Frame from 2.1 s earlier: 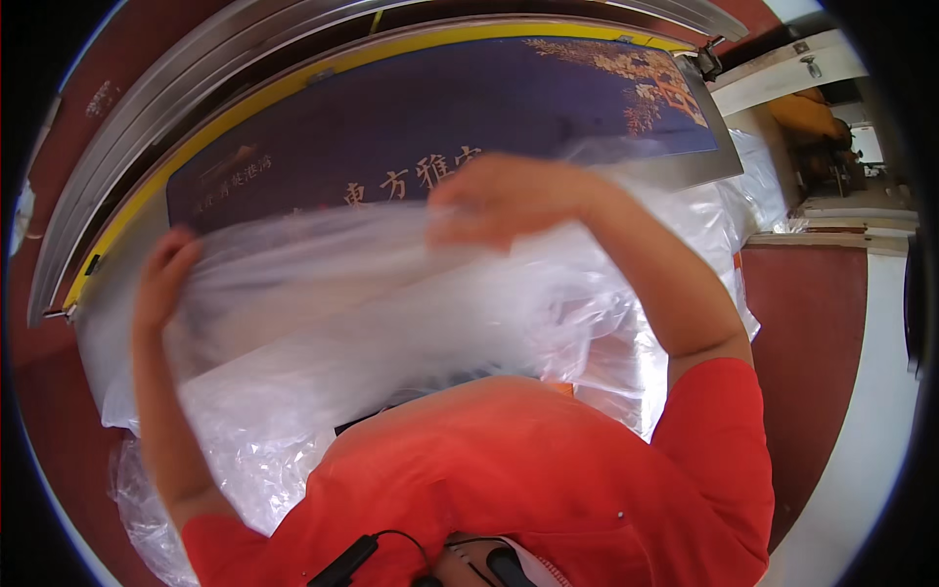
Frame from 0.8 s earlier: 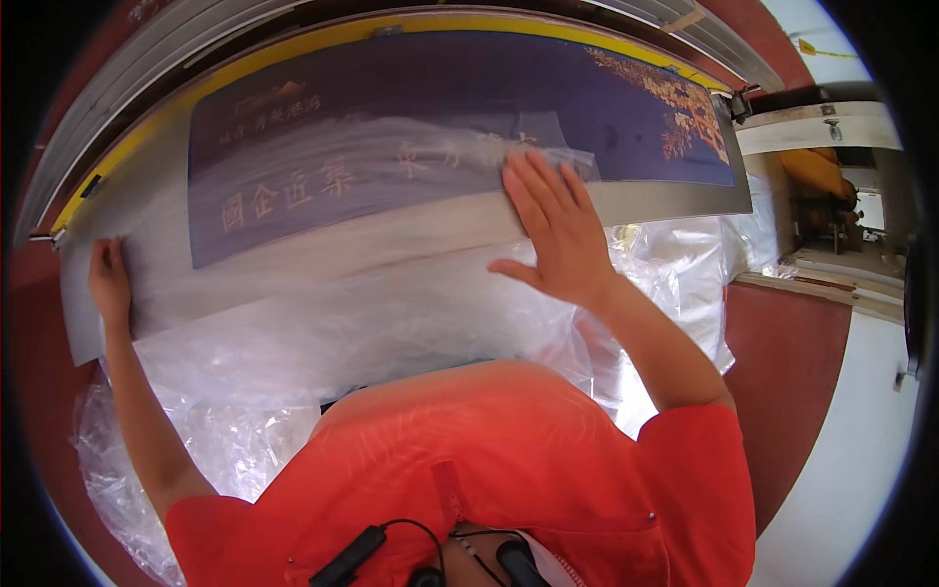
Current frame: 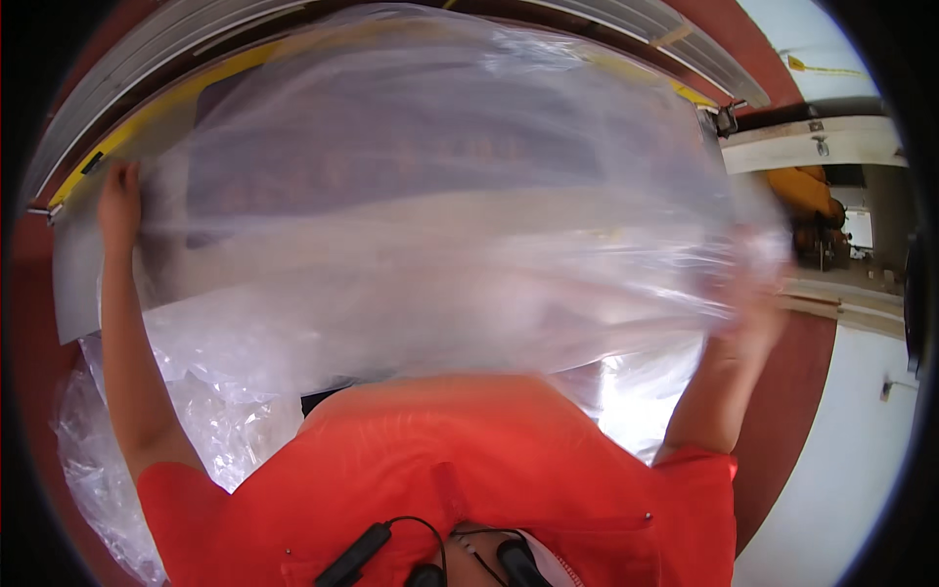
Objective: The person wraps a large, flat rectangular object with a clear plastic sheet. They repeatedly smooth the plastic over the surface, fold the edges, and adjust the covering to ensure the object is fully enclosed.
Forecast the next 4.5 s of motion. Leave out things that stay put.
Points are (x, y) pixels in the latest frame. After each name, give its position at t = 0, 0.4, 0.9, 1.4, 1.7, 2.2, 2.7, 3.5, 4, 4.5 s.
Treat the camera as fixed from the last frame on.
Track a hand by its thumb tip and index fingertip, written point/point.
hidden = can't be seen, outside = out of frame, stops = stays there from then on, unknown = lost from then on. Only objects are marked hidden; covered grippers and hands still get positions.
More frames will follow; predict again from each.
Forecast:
large clear plastic sheet: (433, 220) (412, 231) (350, 246) (330, 255) (338, 220) (351, 201) (337, 214) (280, 350) (323, 398) (313, 363)
left hand: (137, 161)/(133, 164) (181, 126)/(174, 129) (113, 225)/(109, 233) (63, 310)/(67, 300) (93, 169)/(98, 178) (122, 113)/(130, 130) (120, 127)/(134, 126) (157, 366)/(156, 370) (30, 289)/(42, 265) (26, 273)/(45, 252)
right hand: (680, 270)/(669, 235) (618, 148)/(630, 127) (500, 153)/(533, 100) (545, 72)/(560, 68) (579, 76)/(582, 86) (599, 40)/(597, 67) (618, 52)/(601, 55) (320, 248)/(331, 253) (464, 344)/(474, 346) (491, 333)/(504, 327)

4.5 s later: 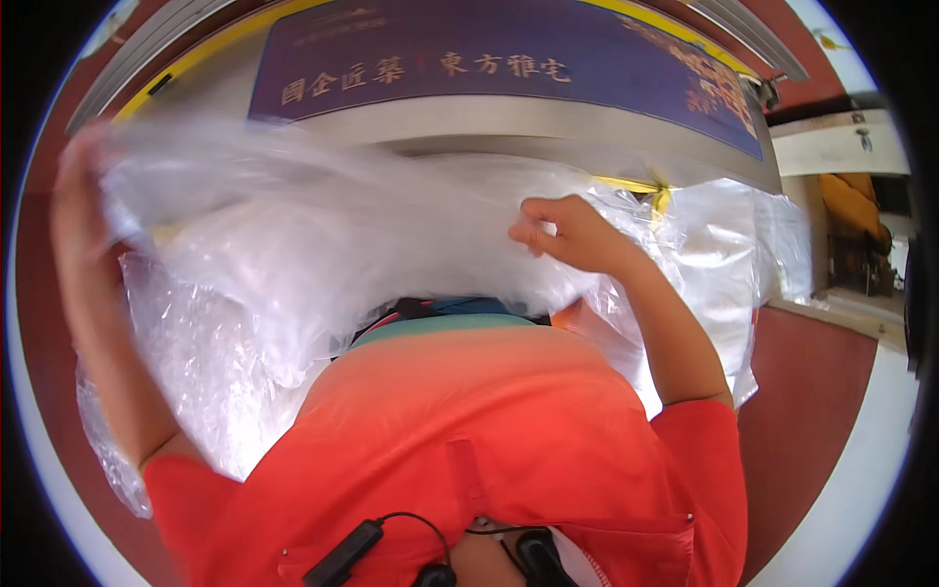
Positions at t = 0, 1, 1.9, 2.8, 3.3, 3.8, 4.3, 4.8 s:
large clear plastic sheet: (337, 227) (537, 129) (587, 121) (574, 176) (512, 203) (586, 184) (516, 162) (579, 136)
left hand: (88, 141)/(108, 133) (172, 107)/(166, 111) (164, 151)/(154, 137) (152, 133)/(146, 120) (154, 138)/(148, 123) (429, 48)/(450, 9) unknown
right hand: (524, 236)/(538, 235) (745, 173)/(765, 164) (761, 177)/(768, 181) (657, 232)/(673, 242) (669, 295)/(672, 293) (666, 259)/(669, 270) (643, 375)/(640, 369) (759, 282)/(766, 257)

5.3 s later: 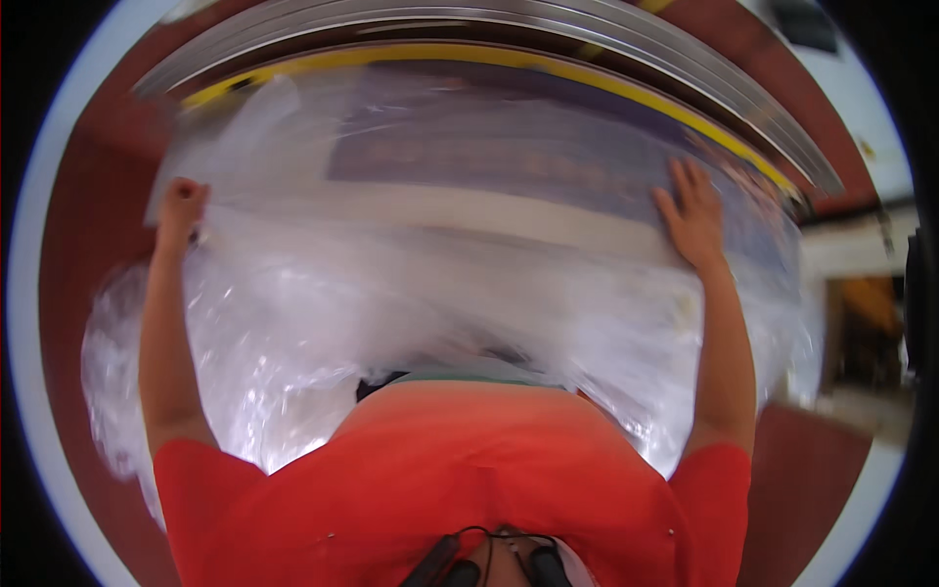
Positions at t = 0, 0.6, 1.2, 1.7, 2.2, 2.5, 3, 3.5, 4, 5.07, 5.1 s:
large clear plastic sheet: (455, 242) (444, 247) (466, 257) (463, 266) (465, 267) (461, 265) (482, 247) (488, 244) (477, 233) (487, 222) (487, 221)
left hand: (200, 189)/(198, 196) (349, 185)/(333, 134) (376, 218)/(382, 160) (363, 199)/(347, 149) (317, 136)/(300, 139) (306, 125)/(304, 134) (201, 157)/(194, 153) (188, 171)/(191, 172) (148, 178)/(154, 178) (231, 93)/(227, 108) (227, 96)/(222, 110)
right hand: (661, 195)/(679, 161) (749, 240)/(761, 221) (763, 255)/(771, 235) (765, 250)/(775, 232) (756, 242)/(766, 224) (755, 240)/(762, 218) (667, 190)/(685, 158) (621, 178)/(635, 145) (649, 125)/(649, 134) (707, 123)/(700, 130) (703, 118)/(696, 126)

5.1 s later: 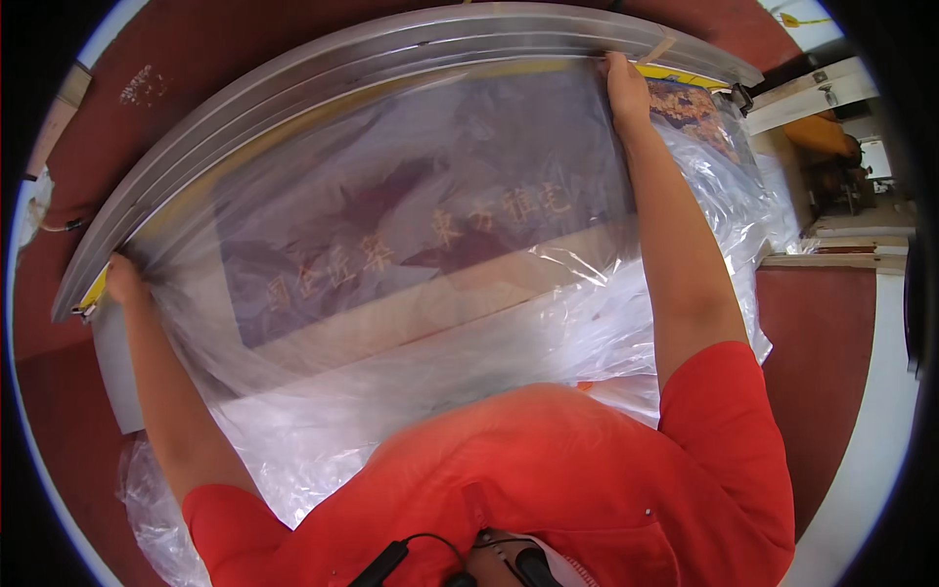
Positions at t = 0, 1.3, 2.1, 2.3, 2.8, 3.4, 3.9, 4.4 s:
large clear plastic sheet: (418, 271) (387, 336) (407, 311) (398, 315) (404, 339) (395, 274) (366, 288) (347, 307)
left hand: (115, 253)/(120, 266) (139, 359)/(137, 373) (137, 355)/(138, 364) (139, 359)/(138, 367) (130, 456)/(129, 441) (125, 225)/(132, 230) (128, 232)/(142, 232) (140, 286)/(145, 289)
right hand: (615, 55)/(607, 63) (499, 333)/(471, 253) (568, 93)/(581, 90) (559, 96)/(569, 91) (549, 102)/(559, 93) (618, 47)/(621, 60) (646, 64)/(631, 72) (627, 45)/(624, 57)

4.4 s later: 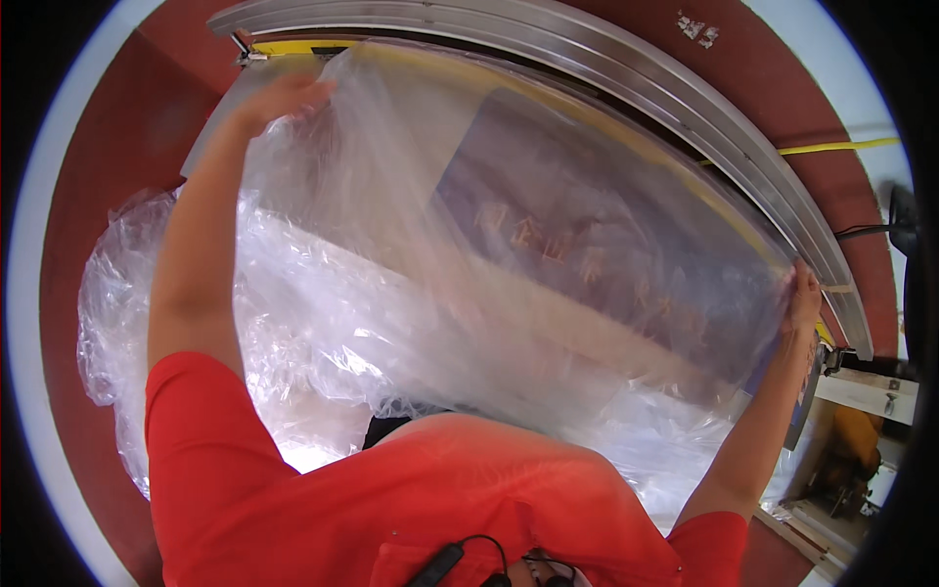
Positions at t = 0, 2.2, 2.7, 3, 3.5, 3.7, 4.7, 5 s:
large clear plastic sheet: (499, 271) (578, 381) (597, 417) (603, 428) (603, 438) (604, 431) (341, 357) (456, 367)
left hand: (328, 87)/(324, 93) (569, 215)/(569, 180) (619, 375)/(635, 371) (621, 381)/(637, 383) (621, 395)/(628, 403) (611, 392)/(625, 394) unknown
right hand: (801, 261)/(793, 268) (582, 385)/(598, 392) (595, 422)/(603, 427) (601, 425)/(605, 429) (574, 442)/(583, 428) (611, 422)/(618, 397) (412, 375)/(421, 320) (626, 547)/(638, 522)

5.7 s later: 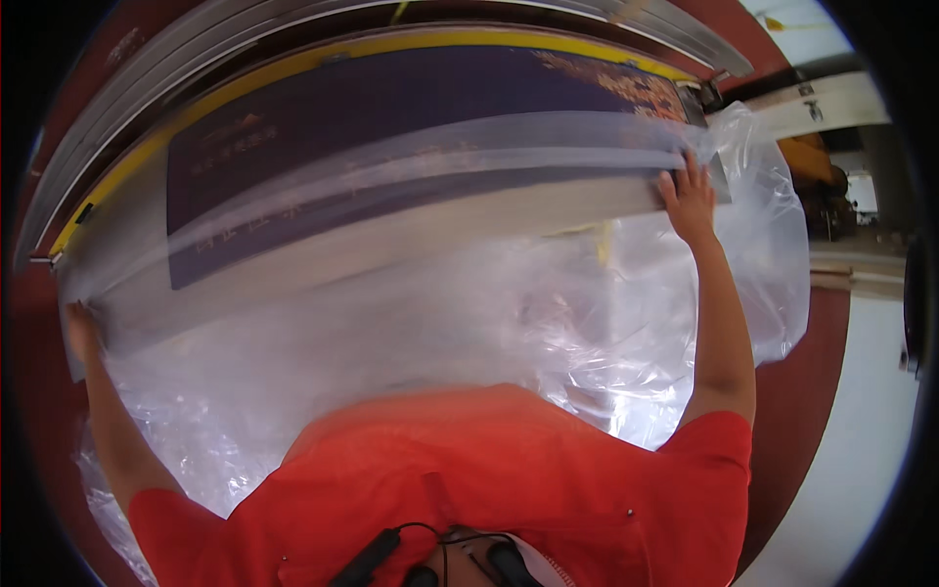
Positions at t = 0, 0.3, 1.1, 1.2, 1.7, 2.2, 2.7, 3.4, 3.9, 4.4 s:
large clear plastic sheet: (425, 279) (385, 257) (284, 313) (277, 336) (275, 326) (244, 318) (372, 287) (392, 285) (399, 278) (378, 258)
left hand: (74, 309)/(68, 308) (75, 326)/(71, 324) (77, 293)/(77, 297) (78, 280)/(76, 286) (81, 274)/(83, 276) (83, 273)/(82, 273) (84, 269)/(80, 270) (85, 284)/(79, 277) unknown
right hand: (650, 175)/(666, 150) (646, 120)/(670, 105) (658, 121)/(661, 110) (645, 130)/(654, 106) (127, 328)/(131, 292) (606, 178)/(590, 156) (741, 258)/(737, 252) (642, 187)/(665, 158) (584, 141)/(595, 117) (616, 86)/(618, 87)

